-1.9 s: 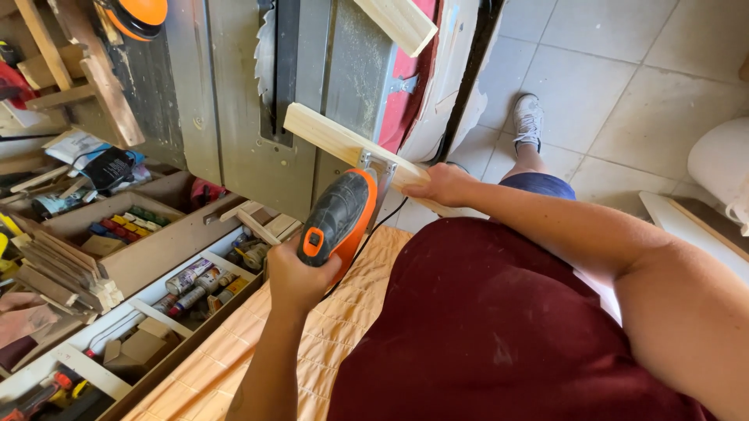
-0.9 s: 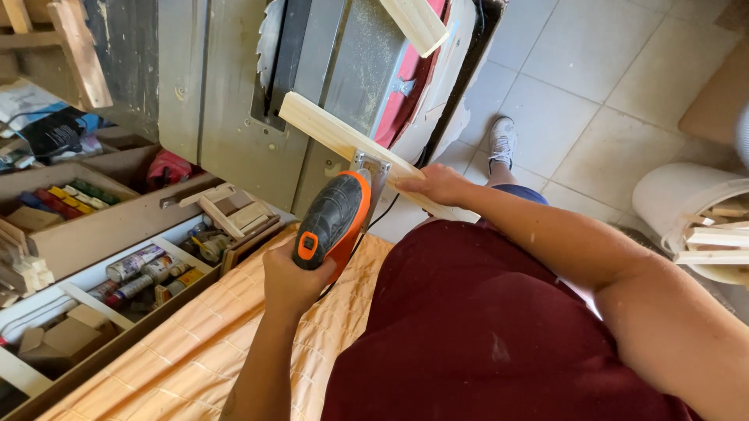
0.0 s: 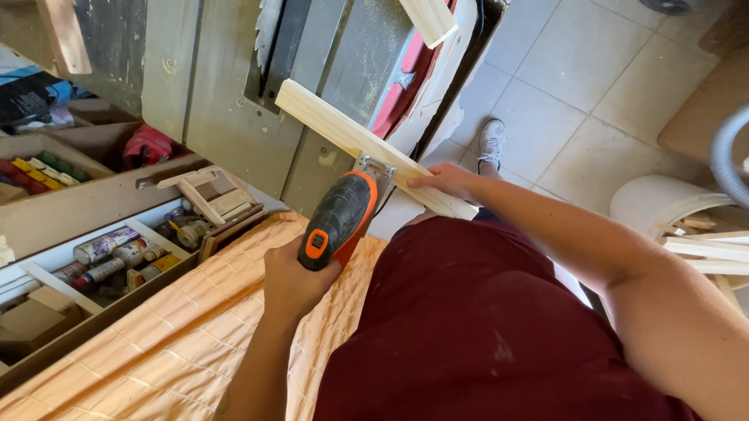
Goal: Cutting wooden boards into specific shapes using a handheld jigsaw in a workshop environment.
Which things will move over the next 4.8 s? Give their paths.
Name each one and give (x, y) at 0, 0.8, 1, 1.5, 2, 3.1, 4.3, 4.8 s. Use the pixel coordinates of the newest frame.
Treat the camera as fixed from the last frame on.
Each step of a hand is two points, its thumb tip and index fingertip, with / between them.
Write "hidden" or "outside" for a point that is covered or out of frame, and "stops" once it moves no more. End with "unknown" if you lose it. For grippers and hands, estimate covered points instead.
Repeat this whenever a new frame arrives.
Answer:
left hand: (330, 265)/(320, 268) (336, 265)/(326, 269) (343, 265)/(329, 267) (337, 267)/(330, 269) (334, 266)/(327, 271) (334, 267)/(325, 269) (328, 244)/(317, 247) (326, 248)/(317, 253)
right hand: (405, 184)/(416, 185) (403, 183)/(419, 194) (404, 191)/(418, 192) (395, 193)/(413, 198) (394, 195)/(413, 200) (391, 196)/(414, 193) (388, 191)/(410, 193) (388, 191)/(409, 194)

